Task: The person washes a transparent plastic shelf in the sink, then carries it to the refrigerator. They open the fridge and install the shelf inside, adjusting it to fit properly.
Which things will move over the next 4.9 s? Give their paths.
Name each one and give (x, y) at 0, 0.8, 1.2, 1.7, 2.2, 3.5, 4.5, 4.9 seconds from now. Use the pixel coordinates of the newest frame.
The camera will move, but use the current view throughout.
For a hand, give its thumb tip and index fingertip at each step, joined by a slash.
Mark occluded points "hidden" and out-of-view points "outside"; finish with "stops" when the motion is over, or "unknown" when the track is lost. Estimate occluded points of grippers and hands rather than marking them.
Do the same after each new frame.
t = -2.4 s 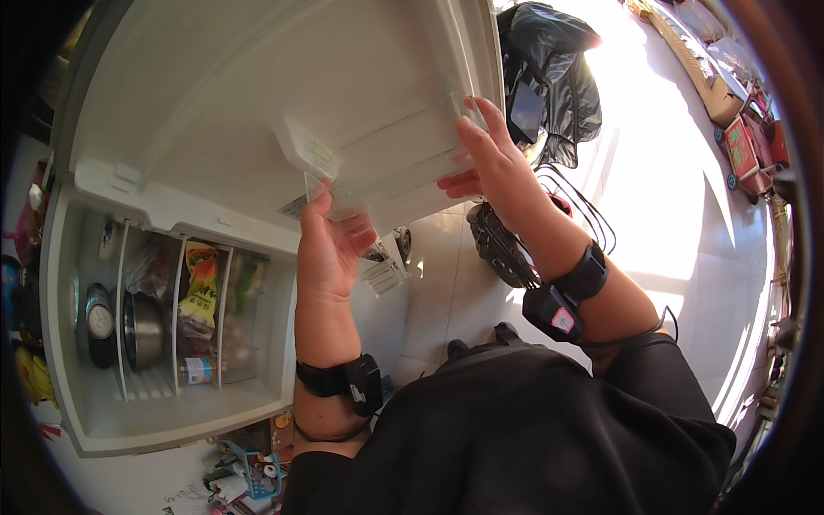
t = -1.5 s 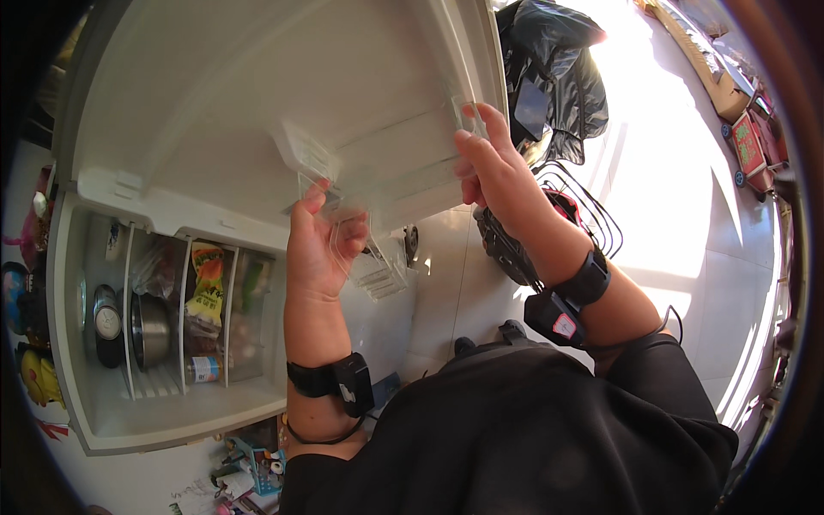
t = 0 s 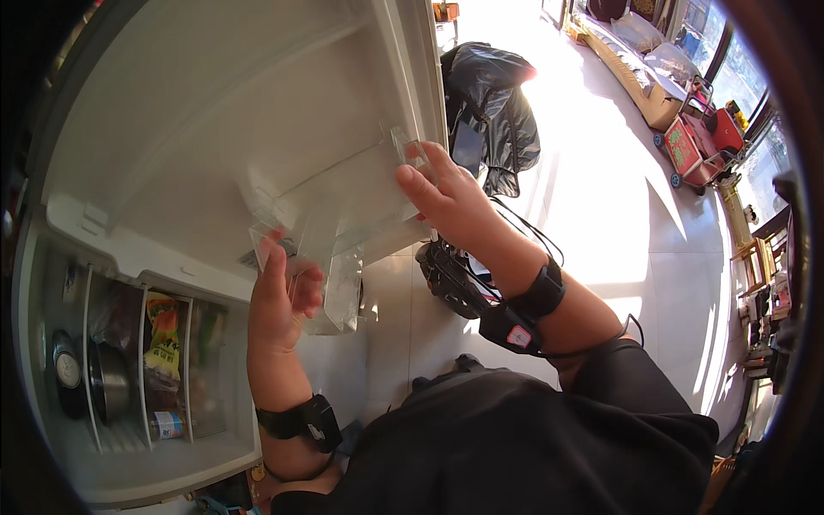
clear plastic fridge door shelf: (357, 196) (352, 192) (365, 184) (383, 143) (356, 189) (347, 197) (348, 196) (343, 190)
clear plastic fridge door shelf: (315, 268) (338, 289) (320, 337) (308, 383) (317, 349) (313, 312) (342, 343) (314, 317)
left hand: (271, 240)/(286, 229) (329, 300)/(325, 278) (308, 371)/(309, 366) (312, 418)/(312, 413) (288, 353)/(299, 369) (278, 317)/(283, 323) (313, 322)/(318, 294) (312, 277)/(285, 261)
right hand: (398, 170)/(412, 160) (424, 123)/(419, 130) (437, 118)/(433, 121) (439, 117)/(437, 99) (421, 113)/(415, 119) stops

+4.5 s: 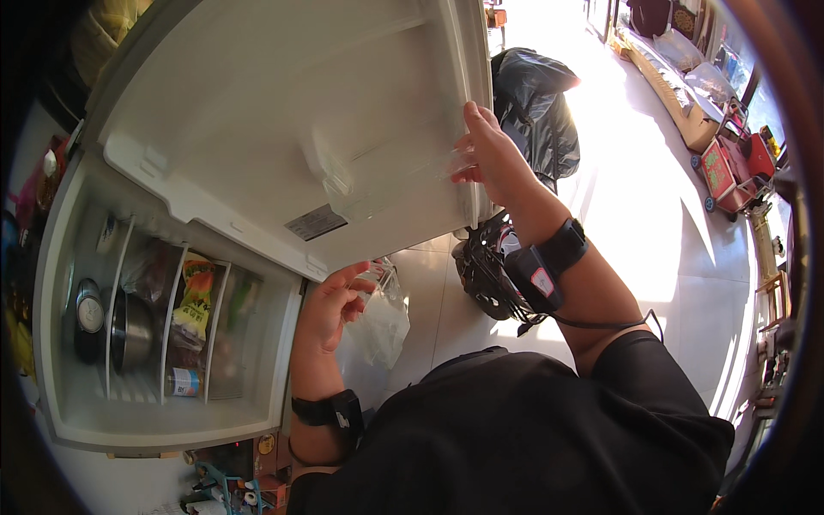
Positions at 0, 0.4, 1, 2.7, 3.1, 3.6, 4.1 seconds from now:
clear plastic fridge door shelf: (399, 174) (391, 166) (397, 153) (407, 168) (399, 170) (403, 171) (380, 191)
clear plastic fridge door shelf: (377, 313) (354, 282) (351, 252) (345, 247) (349, 237) (347, 250) (304, 307)
left hand: (352, 289)/(360, 264) (359, 243)/(333, 228) (348, 203)/(317, 179) (369, 207)/(327, 173) (373, 209)/(330, 175) (363, 225)/(325, 186) (293, 275)/(262, 249)
right hand: (468, 99)/(462, 109) (469, 98)/(462, 110) (466, 97)/(461, 109) (452, 118)/(452, 130) (450, 123)/(456, 138) (466, 120)/(461, 144) (407, 271)/(406, 286)

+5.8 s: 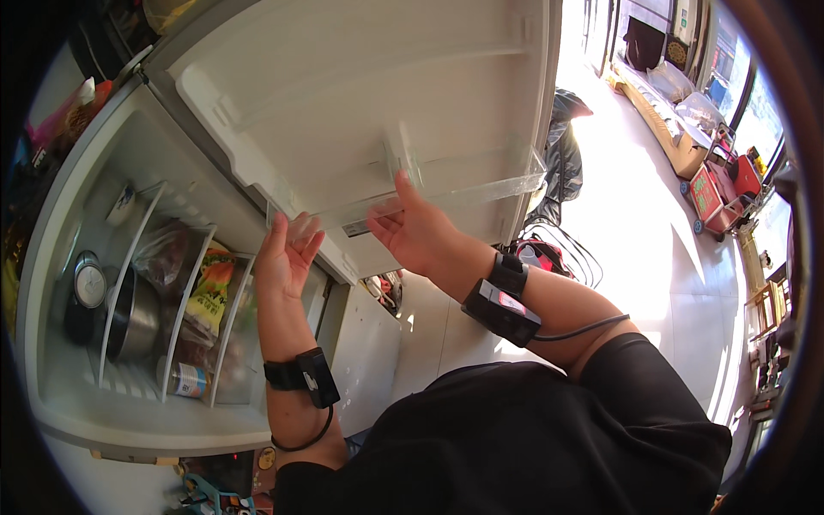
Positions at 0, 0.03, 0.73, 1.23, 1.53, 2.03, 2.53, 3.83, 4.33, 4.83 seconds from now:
left hand: (276, 214)/(292, 214) (277, 214)/(293, 214) (279, 223)/(303, 226) (279, 224)/(297, 228) (284, 223)/(301, 227) (284, 218)/(307, 225) (284, 215)/(288, 216) (283, 219)/(292, 222) stops
right hand: (403, 175)/(384, 198) (403, 173)/(384, 198) (391, 197)/(393, 241) (389, 223)/(394, 198) (387, 220)/(394, 200) (383, 206)/(399, 194) (378, 206)/(391, 195) (395, 149)/(385, 144) (413, 146)/(396, 156) (415, 151)/(397, 158)

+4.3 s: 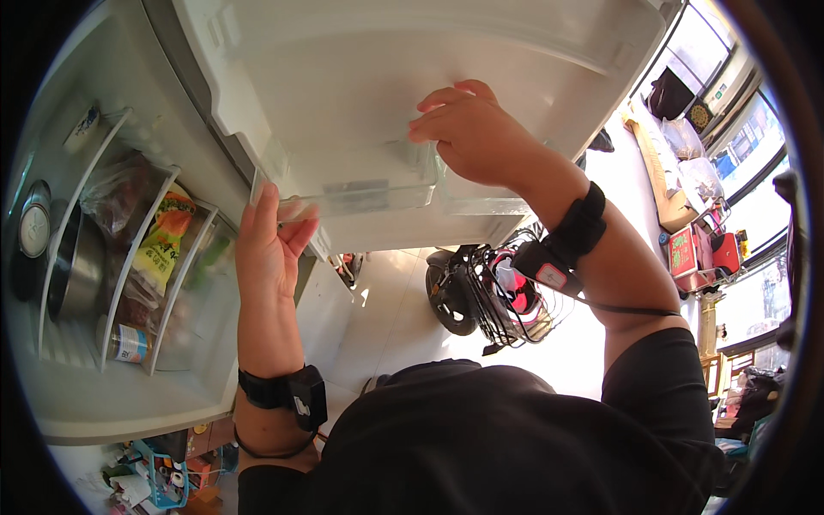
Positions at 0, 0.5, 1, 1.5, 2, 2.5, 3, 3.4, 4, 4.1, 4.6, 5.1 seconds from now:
clear plastic fridge door shelf: (348, 176) (349, 175) (349, 176) (343, 177) (344, 179) (346, 185) (348, 187) (344, 189) (343, 194) (344, 194) (348, 193) (345, 172)
left hand: (268, 185)/(278, 187) (270, 183)/(278, 182) (267, 185)/(273, 185) (260, 190)/(264, 188) (260, 192)/(261, 183) (253, 205)/(250, 190) (237, 213)/(271, 198) (254, 186)/(304, 192) (277, 207)/(301, 195) (277, 207)/(301, 196) (286, 219)/(308, 196) (273, 215)/(294, 175)
right hand: (446, 137)/(421, 141) (444, 142)/(420, 142) (462, 119)/(428, 110) (435, 142)/(418, 141) (434, 125)/(407, 121) (448, 156)/(424, 125) (428, 222)/(426, 142) (417, 214)/(445, 154) (456, 175)/(442, 139) (455, 176)/(442, 140) (455, 173)/(447, 139) (467, 156)/(462, 111)

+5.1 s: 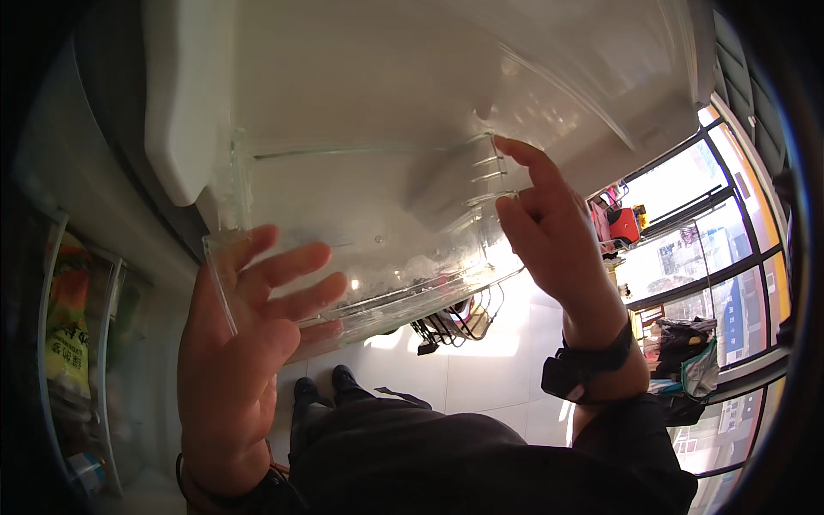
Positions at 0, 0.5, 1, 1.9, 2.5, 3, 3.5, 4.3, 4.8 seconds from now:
clear plastic fridge door shelf: (367, 232) (352, 297) (368, 318) (351, 288) (363, 279) (367, 271) (356, 264) (368, 268) (363, 262)
left hand: (289, 330)/(272, 231) (248, 410)/(240, 286) (263, 409)/(262, 298) (194, 309)/(251, 273) (192, 296)/(247, 265) (202, 307)/(243, 264) (255, 312)/(249, 262) (266, 331)/(250, 271) (218, 293)/(244, 254)
right hand: (508, 209)/(499, 150) (484, 255)/(470, 197) (486, 278)/(474, 237) (480, 257)/(474, 229) (472, 269)/(478, 241) (460, 313)/(470, 239) (469, 300)/(480, 276) (467, 306)/(485, 285) (467, 296)/(479, 281)

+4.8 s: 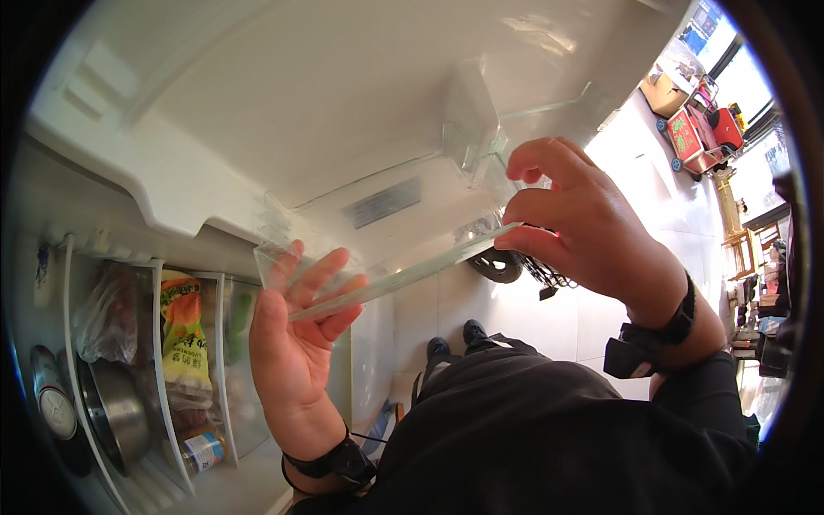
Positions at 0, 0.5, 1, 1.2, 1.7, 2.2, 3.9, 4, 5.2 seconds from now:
clear plastic fridge door shelf: (386, 229) (389, 226) (387, 224) (386, 224) (390, 225) (387, 228) (379, 241) (379, 242) (395, 249)
left hand: (263, 286)/(299, 246) (237, 296)/(298, 247) (259, 287)/(293, 247) (256, 286)/(291, 247) (296, 301)/(293, 252) (266, 303)/(290, 254) (220, 332)/(270, 254) (221, 333)/(271, 255) (282, 307)/(318, 258)
right hand: (513, 241)/(524, 222) (510, 236)/(518, 215) (504, 236)/(517, 212) (503, 236)/(518, 214) (504, 247)/(516, 227) (507, 254)/(516, 233) (501, 249)/(508, 229) (502, 249)/(509, 229) (519, 278)/(535, 252)

